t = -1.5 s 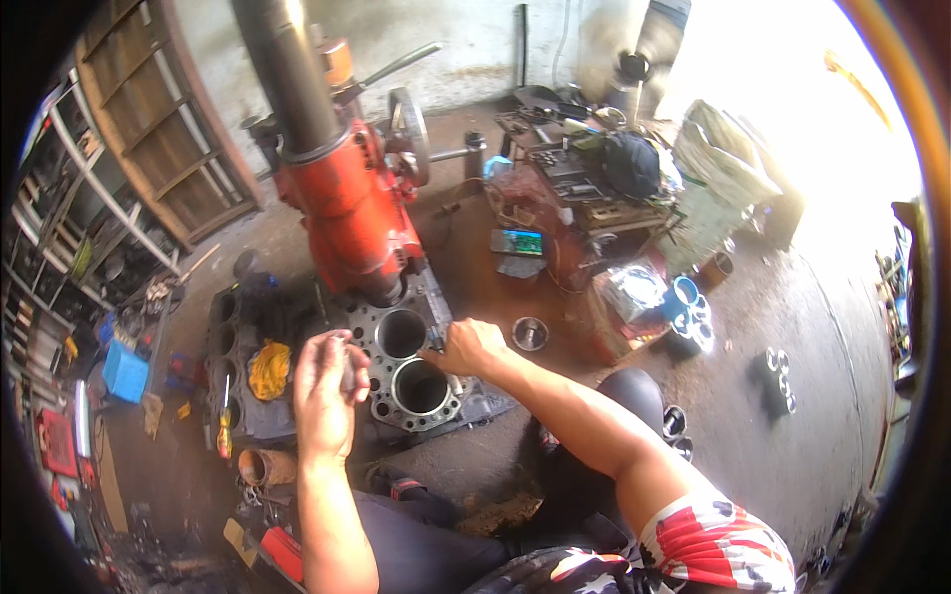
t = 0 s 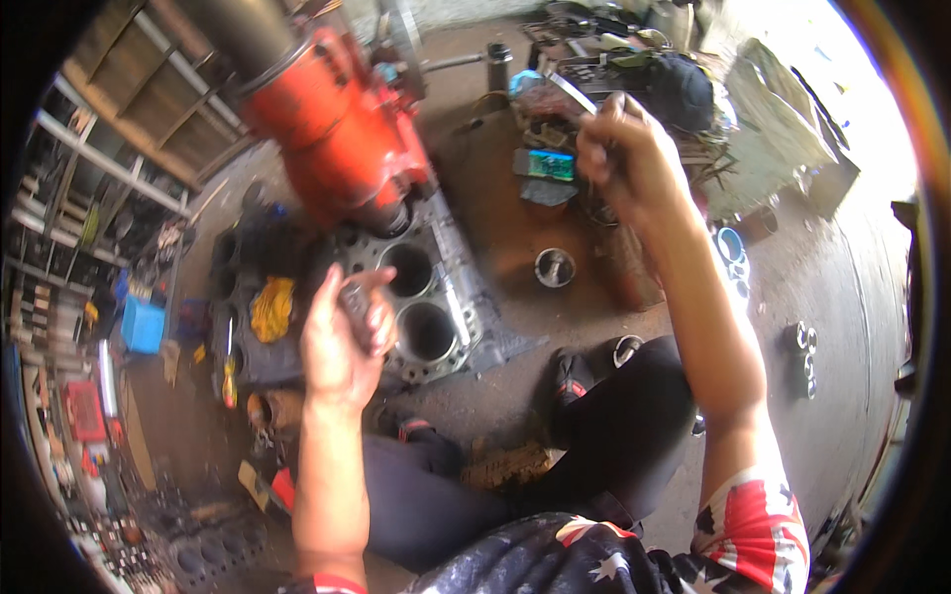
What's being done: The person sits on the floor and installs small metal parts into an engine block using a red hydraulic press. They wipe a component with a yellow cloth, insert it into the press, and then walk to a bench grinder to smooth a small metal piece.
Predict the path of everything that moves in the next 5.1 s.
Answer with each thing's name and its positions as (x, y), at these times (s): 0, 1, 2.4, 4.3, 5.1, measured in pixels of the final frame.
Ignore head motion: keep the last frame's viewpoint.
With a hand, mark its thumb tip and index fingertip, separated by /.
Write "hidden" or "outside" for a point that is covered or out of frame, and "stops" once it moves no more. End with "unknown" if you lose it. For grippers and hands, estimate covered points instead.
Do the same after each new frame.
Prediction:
cylindrical metal tool holder: (358, 313) (377, 326) (372, 328) (365, 340) hidden
thin metal hex key: (572, 92) (398, 329) (395, 334) (459, 329) (418, 278)
left hand: (330, 268)/(387, 274) (348, 302)/(385, 306) (342, 305)/(381, 314) (342, 313)/(382, 297) (391, 311)/(393, 282)
right hand: (590, 122)/(592, 119) (412, 334)/(413, 356) (411, 348)/(416, 346) (418, 340)/(403, 317) (410, 329)/(416, 317)

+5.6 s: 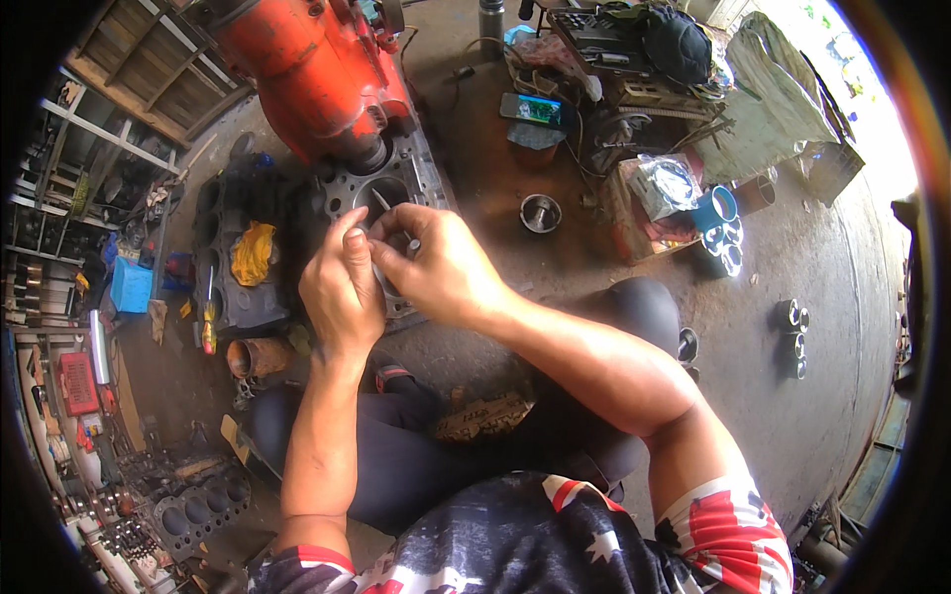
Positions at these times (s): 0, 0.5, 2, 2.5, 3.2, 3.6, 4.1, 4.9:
thin metal hex key: (383, 203) (391, 197) (420, 158) (425, 155) (429, 157) (386, 197) (330, 256) (374, 308)
small metal cutting bit: hidden hidden (391, 210) (392, 209) (393, 211) (385, 219) (376, 229) (375, 207)
left hand: (353, 229)/(362, 213) (347, 221)/(367, 218) (363, 244)/(351, 219) (351, 230)/(342, 213) (360, 238)/(349, 220) (344, 203)/(364, 194) (313, 240)/(322, 243) (312, 257)/(311, 264)
right hand: (371, 248)/(381, 243) (376, 244)/(385, 238) (405, 206)/(412, 197) (408, 208)/(413, 199) (413, 208)/(419, 204) (394, 231)/(404, 243) (382, 222)/(384, 228) (390, 197)/(393, 208)

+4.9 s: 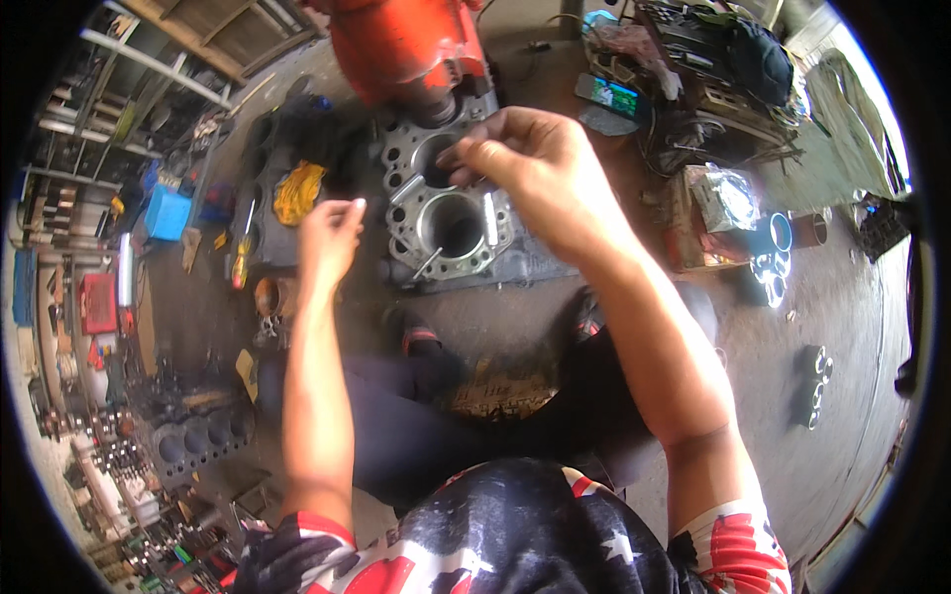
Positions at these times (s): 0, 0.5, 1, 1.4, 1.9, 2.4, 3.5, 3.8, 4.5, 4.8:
left hand: (361, 203)/(359, 210) (432, 205)/(445, 181) (403, 414)/(394, 408) outside unknown
right hand: (463, 151)/(462, 163) (475, 178)/(494, 166) (499, 327)/(508, 347) outside unknown

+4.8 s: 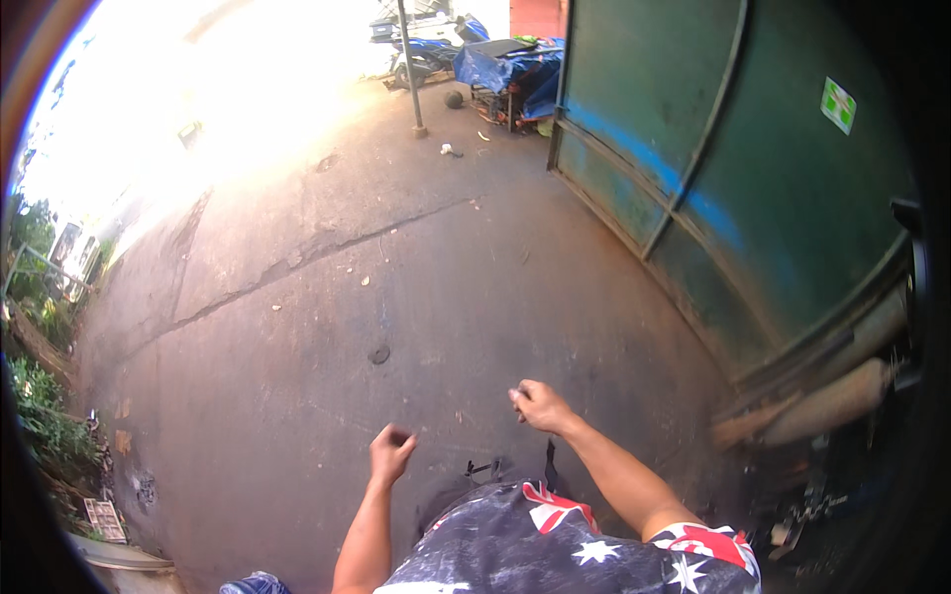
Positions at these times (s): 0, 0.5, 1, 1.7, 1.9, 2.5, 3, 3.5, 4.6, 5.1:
small metal cutting bit: (514, 395) hidden hidden hidden hidden hidden hidden (660, 86) (736, 121) (760, 128)
left hand: (412, 443)/(407, 443) (355, 370)/(347, 374) (388, 185)/(385, 188) (426, 124)/(423, 125) (461, 86)/(460, 86) (503, 111)/(499, 111) (612, 82)/(612, 83) (658, 85)/(659, 86) (723, 103)/(721, 102) (759, 126)/(758, 126)
right hand: (513, 405)/(513, 403) (463, 326)/(468, 325) (467, 203)/(475, 207) (483, 145)/(490, 150) (500, 139)/(503, 144) (570, 121)/(571, 126) (611, 133)/(609, 136) (662, 85)/(662, 87) (736, 121)/(736, 122) (761, 135)/(762, 136)

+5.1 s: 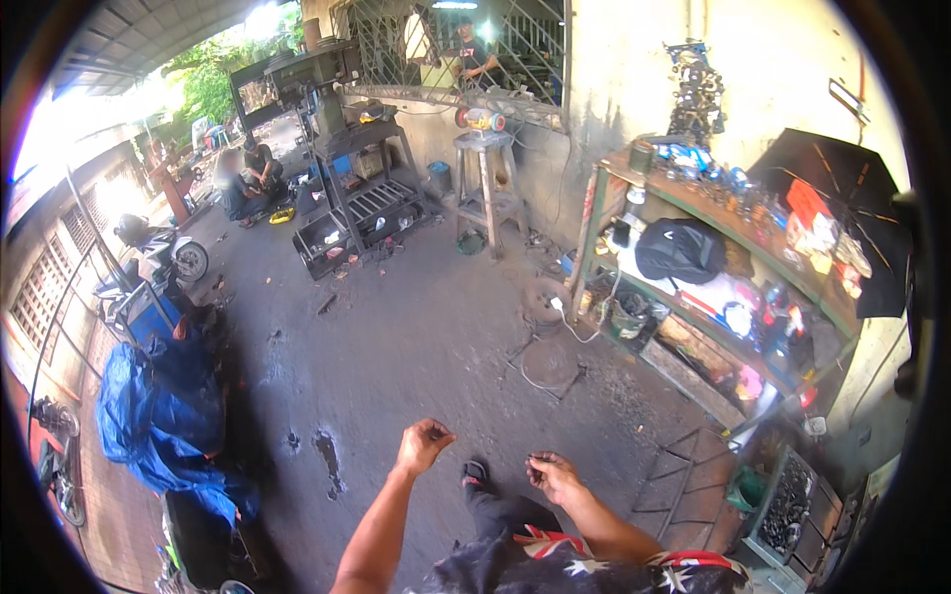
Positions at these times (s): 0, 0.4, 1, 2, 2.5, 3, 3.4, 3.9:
small metal cutting bit: (480, 450) (423, 303) hidden hidden hidden (486, 153) stops
left hand: (452, 442)/(441, 441) (418, 421)/(412, 422) (421, 270)/(415, 273) (474, 148)/(467, 153) (479, 149)/(472, 154) (482, 150)/(484, 152) stops
right hand: (531, 460)/(532, 455) (426, 306)/(427, 306) (483, 249)/(484, 251) (486, 167)/(489, 171) (494, 152)/(497, 156) (490, 153)/(490, 157) stops

